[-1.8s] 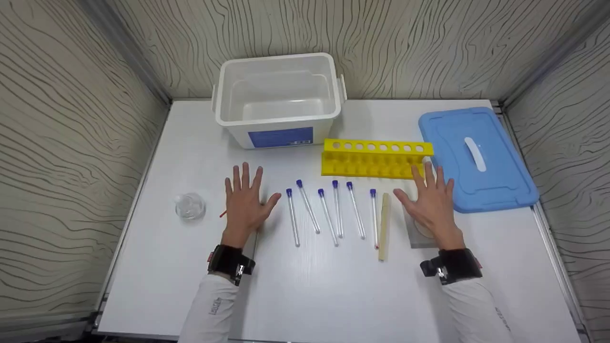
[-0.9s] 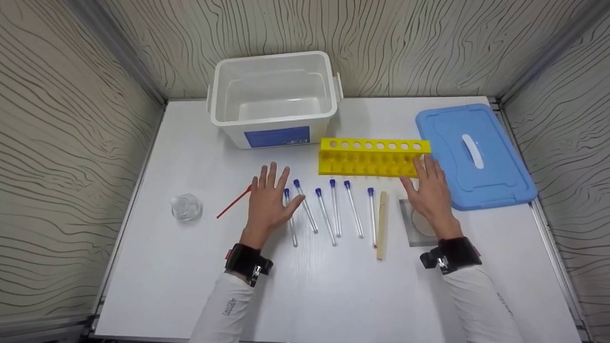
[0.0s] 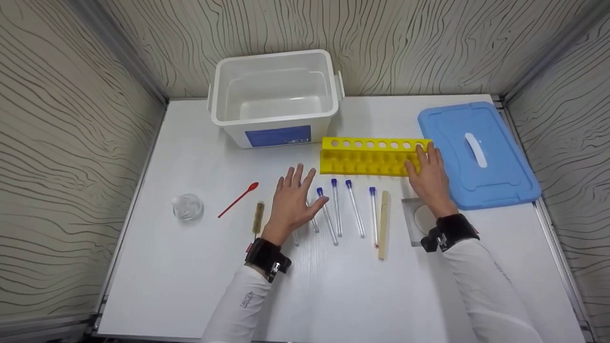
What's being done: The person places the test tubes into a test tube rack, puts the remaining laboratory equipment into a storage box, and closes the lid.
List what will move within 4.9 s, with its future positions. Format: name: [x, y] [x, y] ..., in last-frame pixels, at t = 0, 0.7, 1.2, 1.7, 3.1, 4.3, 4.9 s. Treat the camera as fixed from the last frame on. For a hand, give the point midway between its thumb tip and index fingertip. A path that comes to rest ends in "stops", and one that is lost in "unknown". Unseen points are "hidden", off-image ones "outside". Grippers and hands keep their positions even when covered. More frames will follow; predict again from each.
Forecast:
yellow test tube rack: [375, 156] [375, 156] [367, 156] [359, 156] [336, 162] stops
test tube with blue cap: [292, 217] [292, 217] [292, 217] [292, 217] [290, 217] [285, 199] [282, 187]
left hand: [327, 192] [314, 202] [299, 208] [298, 210] [297, 211] [291, 199] [289, 188]

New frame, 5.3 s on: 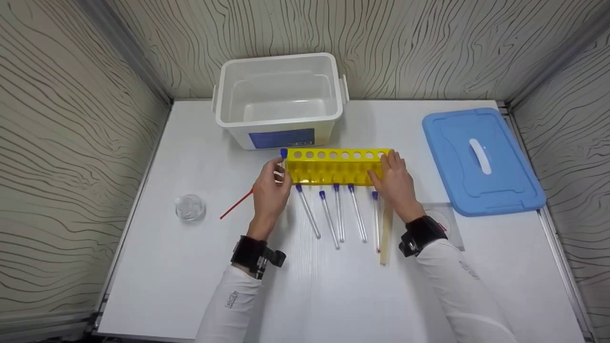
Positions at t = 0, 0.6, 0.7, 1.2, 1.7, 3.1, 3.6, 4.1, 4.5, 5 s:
test tube with blue cap: [284, 172] [291, 159] [292, 157] [293, 151] [294, 152] [299, 159] stops
left hand: [294, 174] [302, 159] [302, 157] [303, 152] [305, 154] [305, 159] [302, 157] [294, 170] [297, 185] [301, 197]

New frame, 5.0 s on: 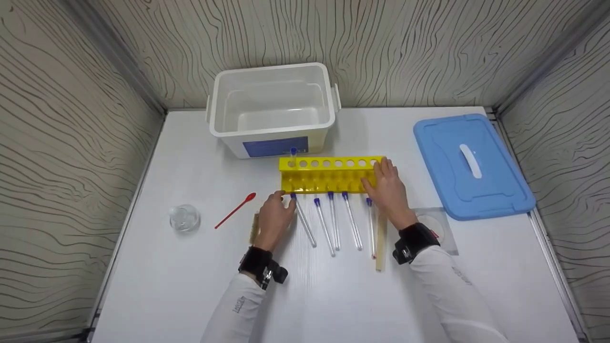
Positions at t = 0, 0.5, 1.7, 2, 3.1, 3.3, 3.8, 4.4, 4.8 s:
test tube with blue cap: [303, 220] [303, 220] [299, 224] [297, 224] [297, 200] [297, 194] [300, 175] [302, 161] [304, 155]
left hand: [296, 205] [301, 209] [304, 213] [305, 215] [310, 197] [311, 191] [312, 172] [314, 159] [316, 154]

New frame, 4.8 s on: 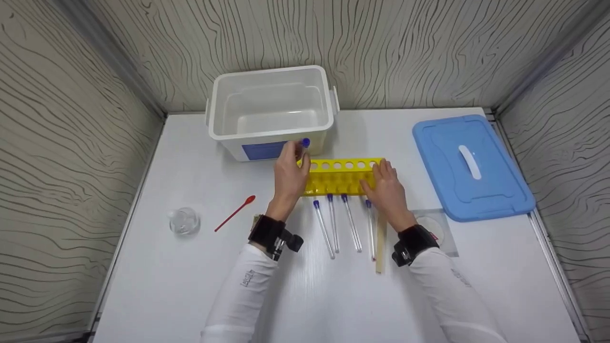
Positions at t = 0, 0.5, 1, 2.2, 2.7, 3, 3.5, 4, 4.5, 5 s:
test tube with blue cap: [303, 157] [302, 156] [303, 163] [302, 169] stops
left hand: [315, 156] [314, 156] [313, 161] [310, 166] [305, 167] [299, 172] [294, 193] [296, 209] [300, 211] [303, 212]

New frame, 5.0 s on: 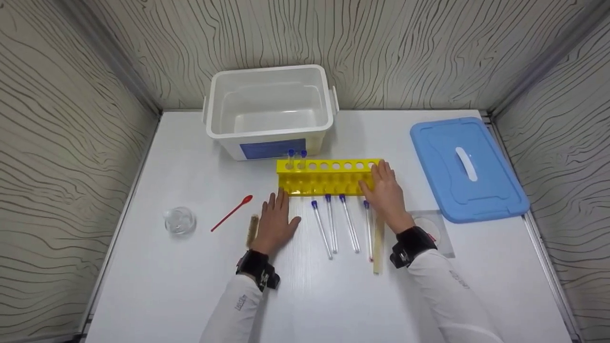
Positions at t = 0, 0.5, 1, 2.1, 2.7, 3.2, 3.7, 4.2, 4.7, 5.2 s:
test tube with blue cap: [369, 231] [369, 231] [369, 231] [363, 232] [365, 226] [365, 207] [363, 187] [355, 168] [341, 157] [331, 152]
right hand: [373, 182] [377, 182] [380, 197] [370, 216] [370, 211] [372, 190] [372, 171] [367, 156] [356, 149] [344, 146]

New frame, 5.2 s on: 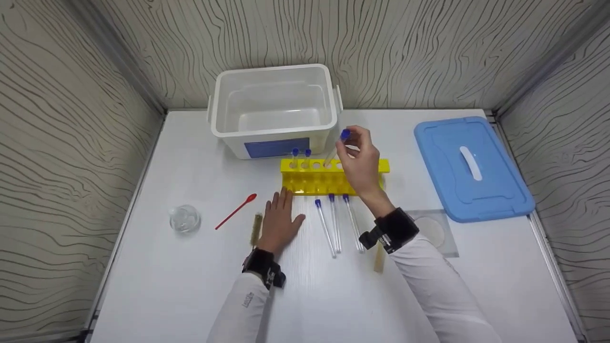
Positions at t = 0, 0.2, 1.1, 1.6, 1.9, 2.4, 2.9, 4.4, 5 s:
test tube with blue cap: [335, 151] [329, 153] [319, 164] [318, 169] stops
right hand: [348, 145] [343, 147] [329, 158] [324, 163] [325, 162] [341, 169] [350, 181] [354, 209] [353, 215]

